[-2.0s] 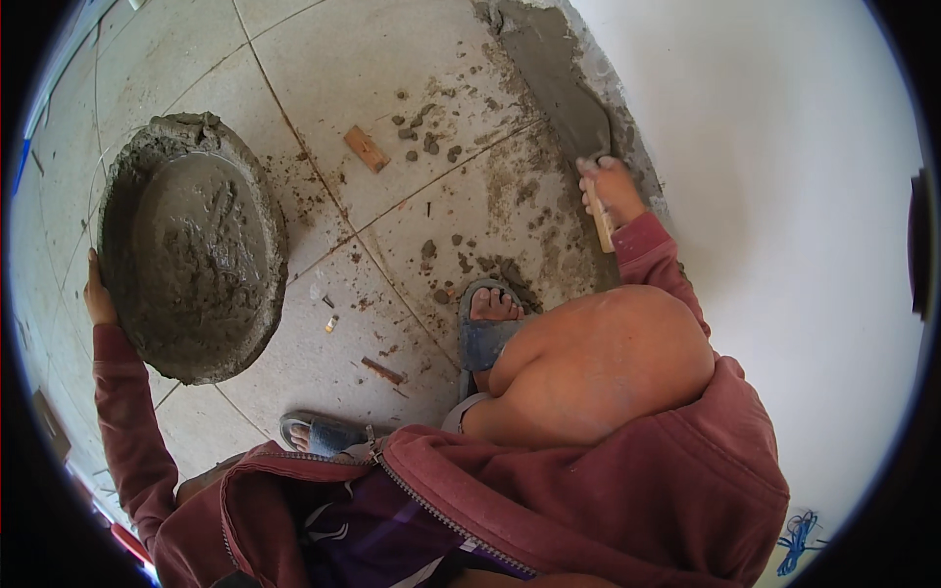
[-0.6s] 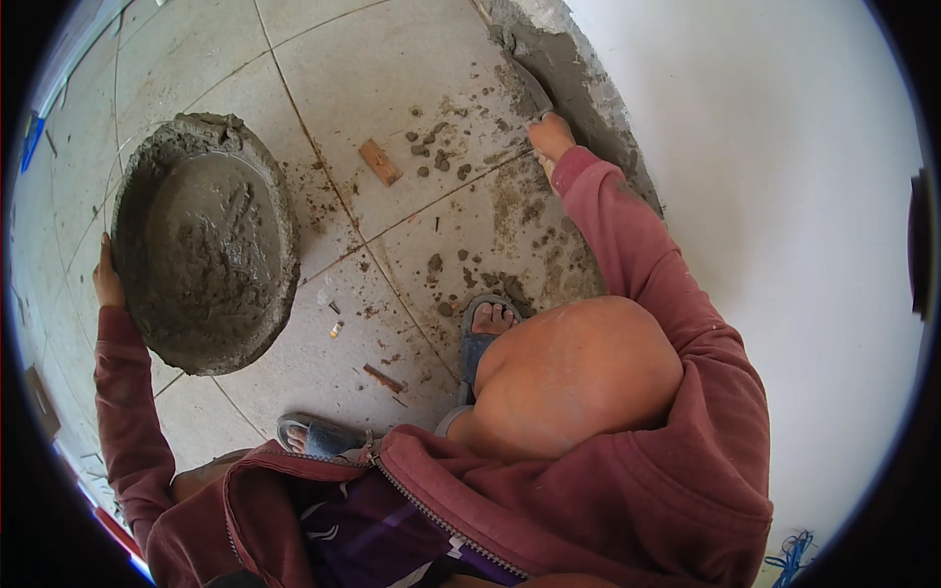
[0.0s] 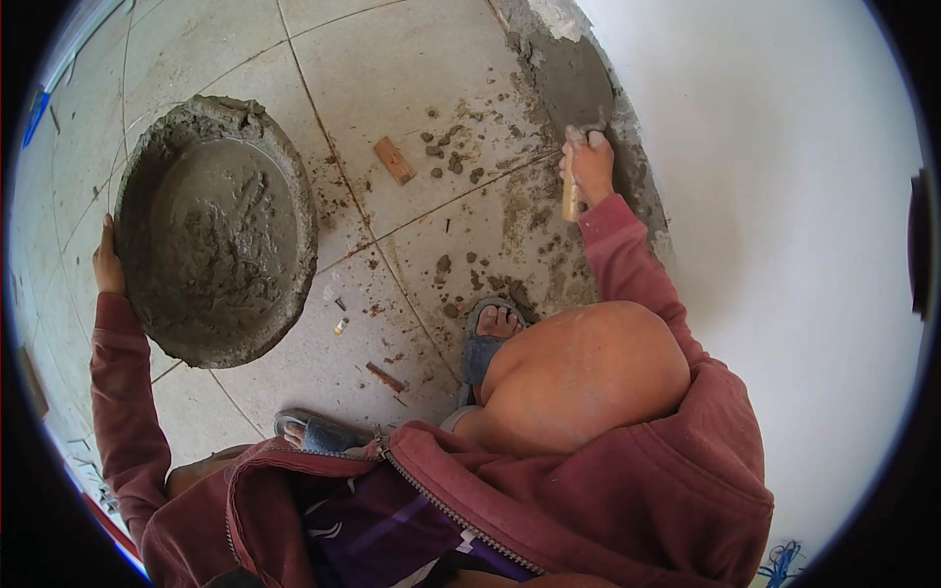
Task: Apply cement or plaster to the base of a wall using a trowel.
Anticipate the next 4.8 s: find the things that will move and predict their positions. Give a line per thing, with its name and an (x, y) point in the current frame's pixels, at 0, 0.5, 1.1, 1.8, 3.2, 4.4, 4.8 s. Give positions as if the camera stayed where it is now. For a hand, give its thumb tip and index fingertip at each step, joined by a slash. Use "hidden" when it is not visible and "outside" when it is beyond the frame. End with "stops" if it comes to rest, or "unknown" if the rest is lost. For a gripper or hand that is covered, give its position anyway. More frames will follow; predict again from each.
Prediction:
cement-coated bucket with wire handle: (216, 231) (209, 231) (213, 229) (207, 231) (188, 223) (243, 210) (215, 236)
trowel with wooden handle: (578, 118) (550, 95) (589, 151) (535, 99) (574, 146) (555, 120) (519, 145)
left hand: (114, 239)/(106, 213) (113, 239)/(103, 211) (113, 238)/(104, 209) (110, 239)/(102, 212) (102, 212)/(115, 214) (111, 183)/(150, 173) (108, 226)/(132, 219)
right hand: (568, 129)/(570, 142) (541, 113)/(547, 125) (580, 171)/(584, 183) (530, 122)/(534, 132) (569, 181)/(572, 178) (554, 165)/(563, 165) (519, 175)/(527, 171)

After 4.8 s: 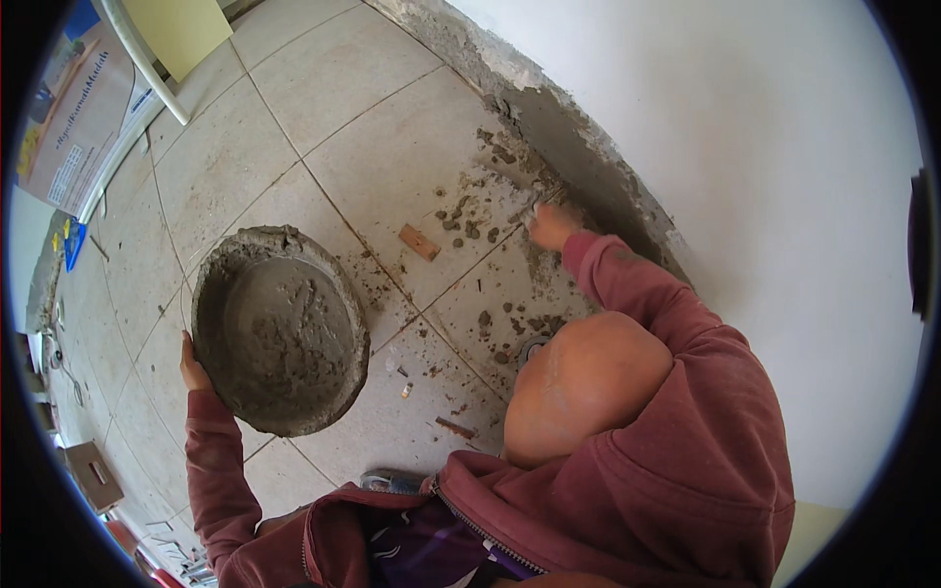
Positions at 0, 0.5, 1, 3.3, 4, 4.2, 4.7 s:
cement-coated bucket with wire handle: (281, 331) (277, 334) (284, 329) (320, 310) (290, 340) (293, 337) (316, 312)
trowel with wooden handle: (526, 196) (538, 143) (536, 141) (380, 314) (530, 135) (546, 214) (323, 251)
left hand: (181, 331)/(202, 324) (183, 337)/(191, 329) (185, 327)/(209, 320) (220, 306)/(235, 304) (196, 363)/(218, 351) (196, 354)/(221, 335) (214, 298)/(242, 288)
right hand: (534, 222)/(541, 216) (534, 165)/(532, 173) (539, 174)/(544, 180) (433, 332)/(444, 320) (518, 164)/(513, 174) (563, 226)/(558, 229) (347, 256)/(338, 240)

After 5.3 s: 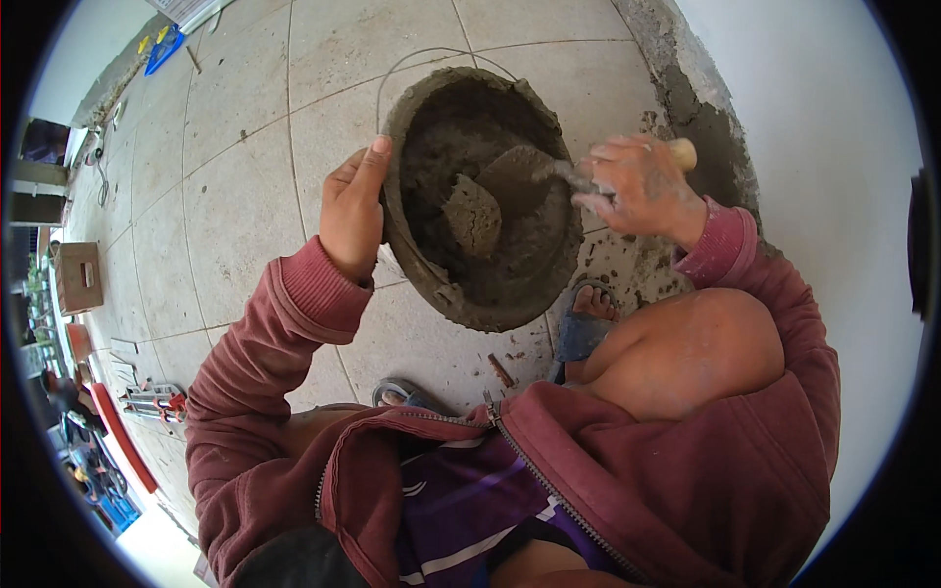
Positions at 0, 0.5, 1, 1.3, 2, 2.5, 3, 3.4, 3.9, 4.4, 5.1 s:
cement-coated bucket with wire handle: (479, 198) (484, 201) (425, 199) (383, 207) (383, 214) (368, 236) (371, 237) (364, 240) stops
trowel with wooden handle: (535, 176) (532, 217) (512, 223) (623, 115) (671, 137) (674, 116) (668, 155) (683, 133) (676, 150) (697, 153) (687, 125)
left hand: (377, 139)/(411, 146) (391, 134)/(419, 140) (290, 155)/(333, 151) (273, 178)/(306, 176) (269, 179)/(304, 177) (253, 198)/(276, 206) (252, 199)/(277, 206) (249, 199)/(273, 205) stops
right hand: (589, 194)/(596, 171) (572, 224)/(580, 214) (569, 236)/(579, 221) (643, 141)/(642, 155) (652, 174)/(656, 178) (656, 138)/(660, 143) (652, 181)/(657, 183) (674, 157)/(674, 158) (663, 174)/(670, 175) (682, 177)/(683, 177) (679, 150)/(679, 148)

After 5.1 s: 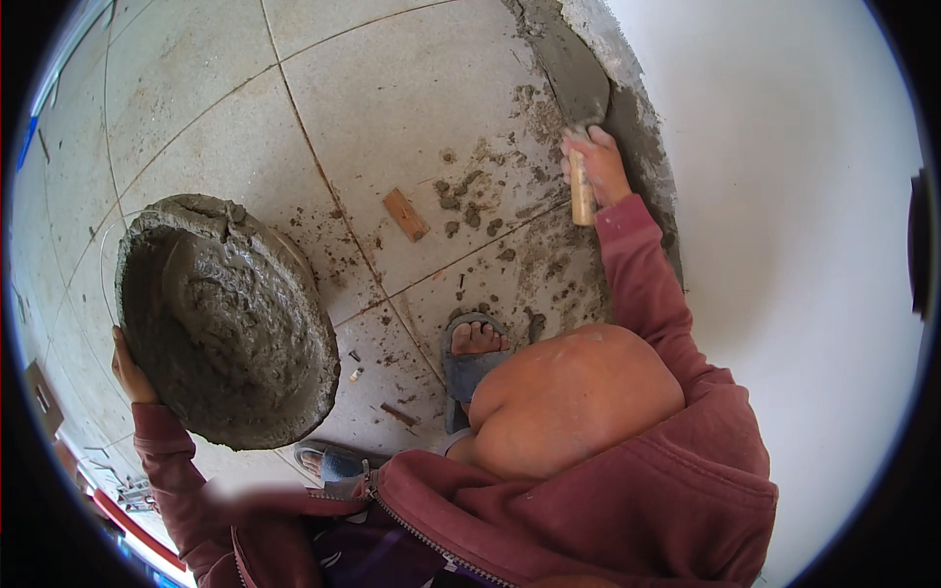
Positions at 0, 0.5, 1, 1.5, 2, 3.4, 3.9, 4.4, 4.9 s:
trowel with wooden handle: (581, 103) (587, 91) (540, 68) (567, 85) (541, 80) (503, 90) (539, 95) (548, 64) (575, 80)
right hand: (570, 138)/(570, 134) (574, 119)/(572, 123) (528, 94)/(537, 99) (543, 112)/(550, 124) (527, 102)/(532, 111) (494, 119)/(500, 124) (532, 111)/(538, 119) (526, 89)/(528, 99) (555, 109)/(554, 122)

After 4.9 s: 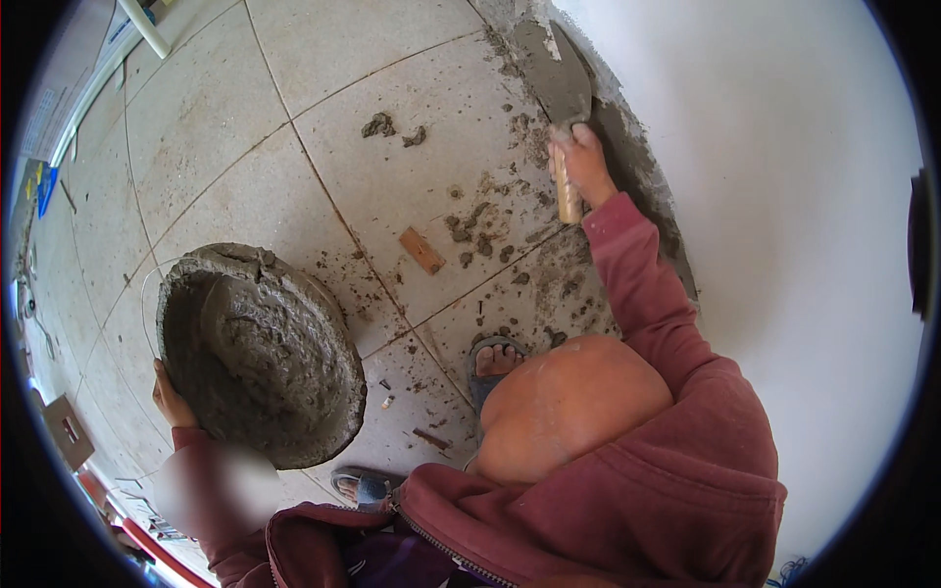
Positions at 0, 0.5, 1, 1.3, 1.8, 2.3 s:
trowel with wooden handle: (563, 103) (580, 133) (588, 150) (582, 158) (591, 139) (582, 146)
right hand: (548, 133)/(551, 145) (563, 166)/(568, 173) (588, 175)/(590, 186) (573, 189)/(582, 191) (576, 169)/(587, 176) (565, 177)/(568, 179)

